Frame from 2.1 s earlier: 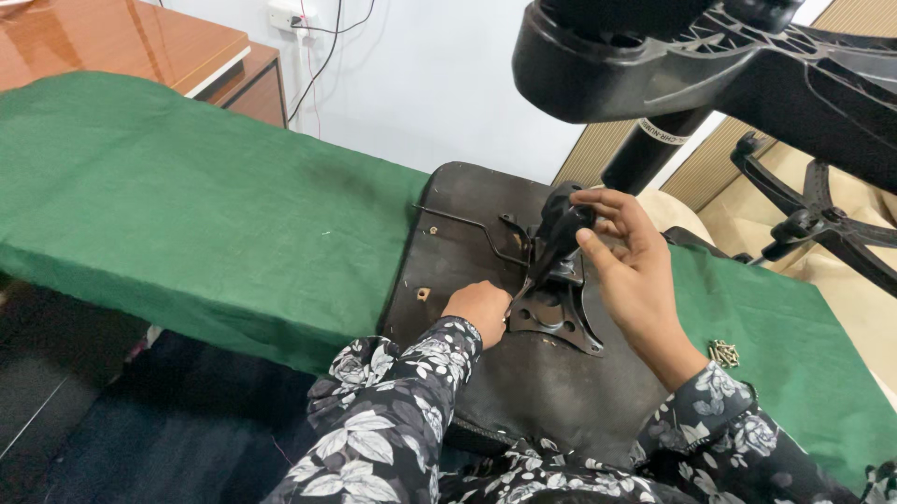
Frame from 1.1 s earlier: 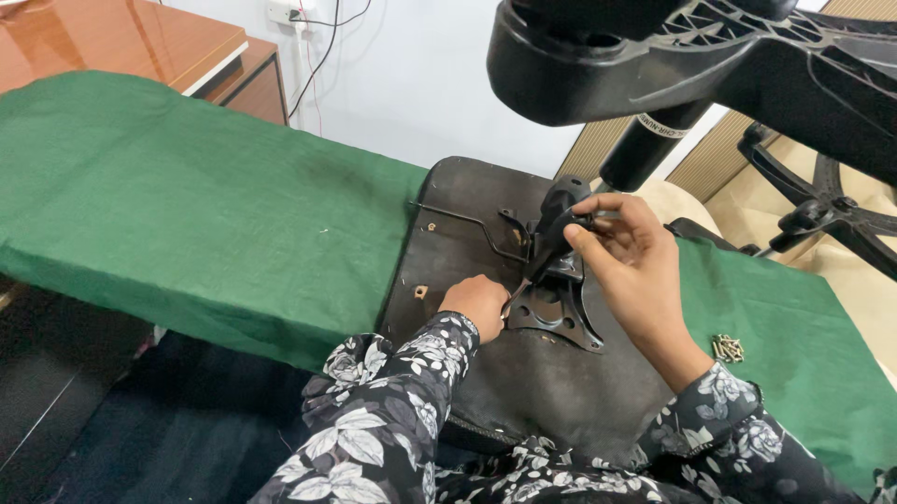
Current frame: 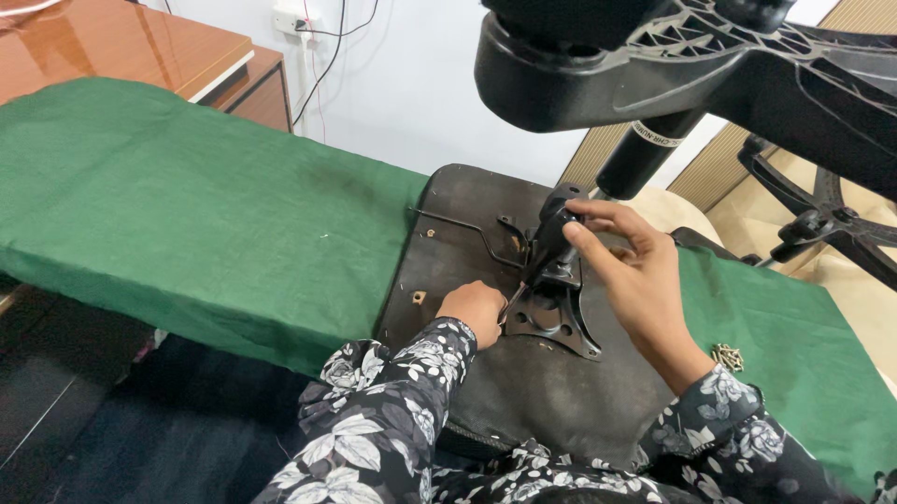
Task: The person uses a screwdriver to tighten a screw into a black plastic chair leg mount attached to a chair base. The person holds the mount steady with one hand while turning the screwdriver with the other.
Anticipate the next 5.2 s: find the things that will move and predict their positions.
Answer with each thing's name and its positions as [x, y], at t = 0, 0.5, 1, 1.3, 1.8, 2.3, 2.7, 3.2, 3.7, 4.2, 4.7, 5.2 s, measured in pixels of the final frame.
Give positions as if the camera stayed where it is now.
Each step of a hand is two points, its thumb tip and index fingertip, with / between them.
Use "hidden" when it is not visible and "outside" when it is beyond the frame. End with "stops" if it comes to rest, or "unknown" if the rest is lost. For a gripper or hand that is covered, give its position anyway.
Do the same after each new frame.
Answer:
right hand: [573, 236]/[571, 211] [564, 236]/[569, 217] [564, 231]/[573, 213] [566, 229]/[572, 208] [564, 235]/[575, 217] [569, 228]/[572, 201] [572, 231]/[572, 206] [565, 234]/[559, 205] [556, 244]/[561, 213] [559, 245]/[567, 215] [562, 242]/[574, 220] [564, 235]/[567, 211]

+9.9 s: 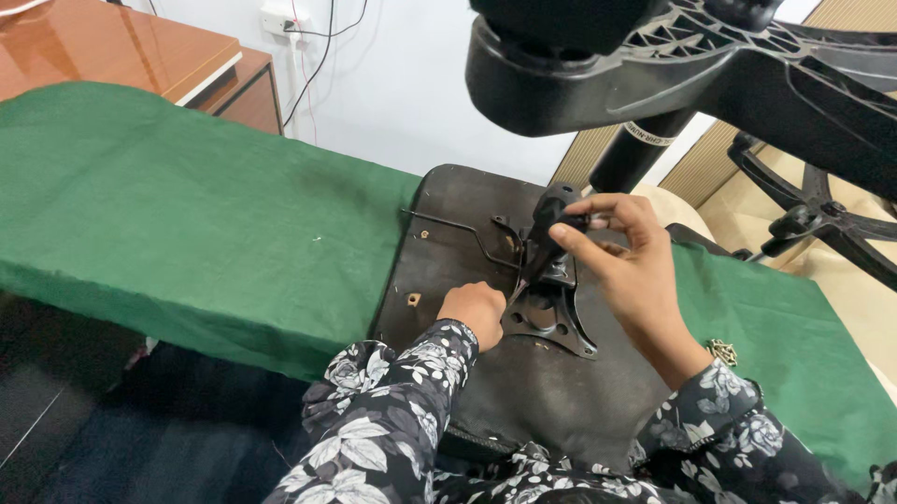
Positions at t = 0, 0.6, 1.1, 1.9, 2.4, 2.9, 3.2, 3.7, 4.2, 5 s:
right hand: [559, 236]/[569, 218] [569, 227]/[568, 194] [564, 222]/[560, 187] [565, 231]/[566, 205] [566, 231]/[560, 200] [557, 240]/[555, 198] [553, 238]/[556, 208] [561, 229]/[568, 201] [566, 231]/[578, 197] [553, 232]/[564, 211]

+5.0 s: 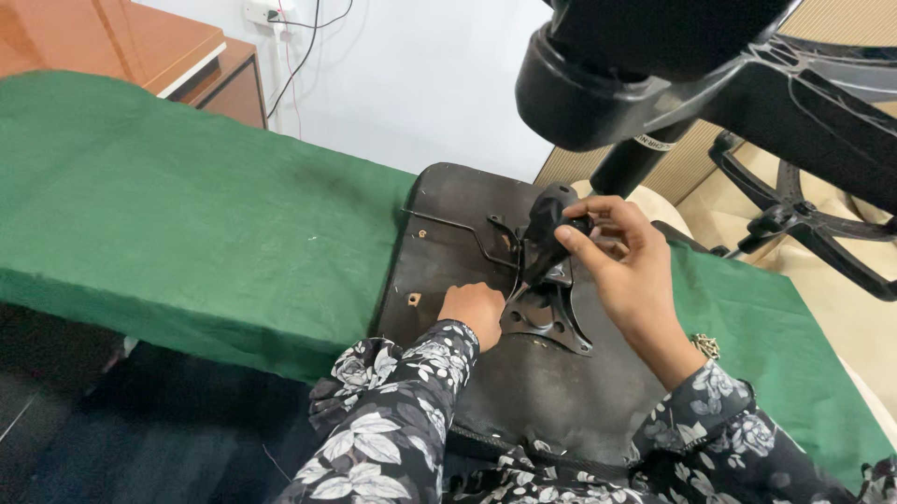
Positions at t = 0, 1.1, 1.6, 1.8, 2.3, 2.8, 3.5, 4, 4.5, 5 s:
left hand: [491, 321]/[490, 313] [486, 323]/[485, 318] [478, 312]/[473, 307] [483, 317]/[478, 313] [496, 318]/[488, 314] stops
right hand: [559, 235]/[569, 214] [582, 250]/[580, 217] [578, 245]/[580, 211] [572, 248]/[575, 209] [564, 243]/[574, 211] [575, 244]/[569, 216] [570, 251]/[576, 218] [568, 246]/[574, 215] [554, 251]/[563, 219] [554, 261]/[551, 218]

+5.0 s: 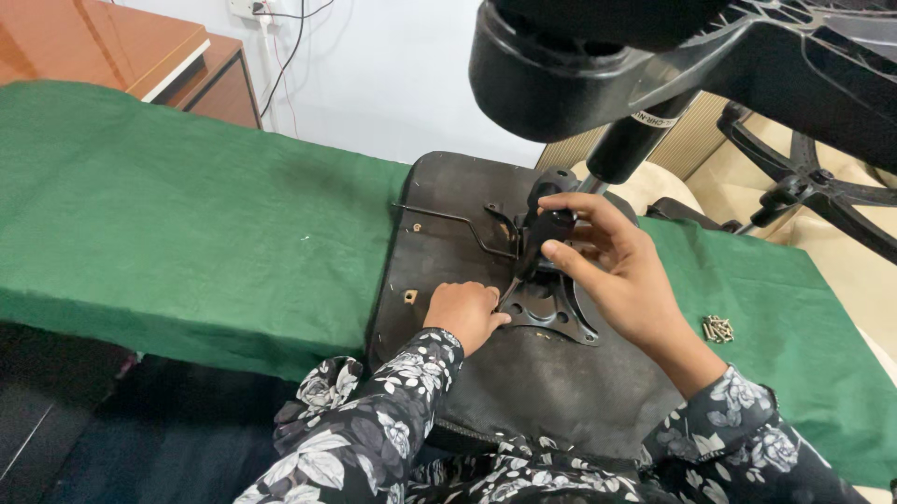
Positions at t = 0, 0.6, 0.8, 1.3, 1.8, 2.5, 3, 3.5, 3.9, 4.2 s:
black-handled screwdriver: [534, 251] [555, 248] [553, 253] [586, 245] [539, 291] [534, 299] [533, 298] [525, 300] stops
right hand: [548, 252]/[544, 206] [570, 249]/[590, 190] [571, 253]/[577, 199] [598, 230]/[615, 181] [516, 307]/[524, 302] [517, 312]/[525, 310] [513, 314]/[519, 310] [508, 316]/[521, 313] stops

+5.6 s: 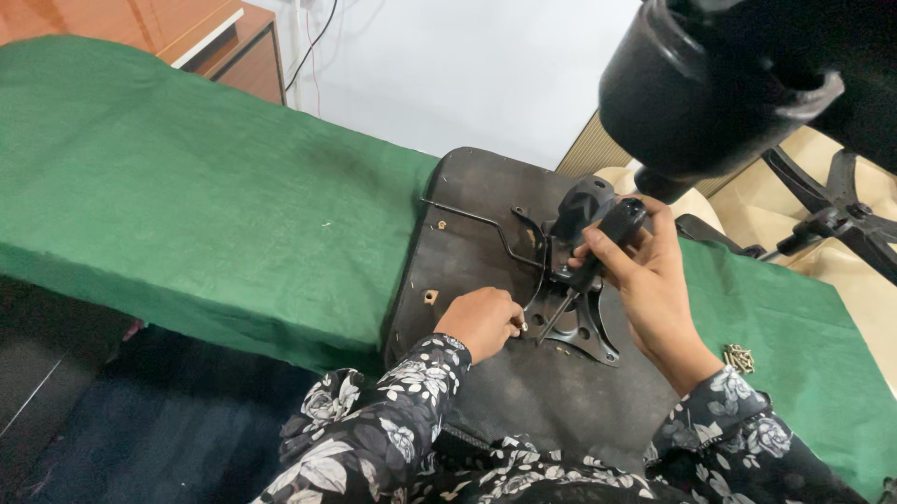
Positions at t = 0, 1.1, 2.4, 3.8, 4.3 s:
black-handled screwdriver: [593, 262] [597, 257] [577, 249] [566, 248] [554, 250]
right hand: [594, 235]/[618, 204] [604, 228]/[638, 196] [576, 238]/[607, 188] [563, 238]/[593, 197] [578, 229]/[591, 205]

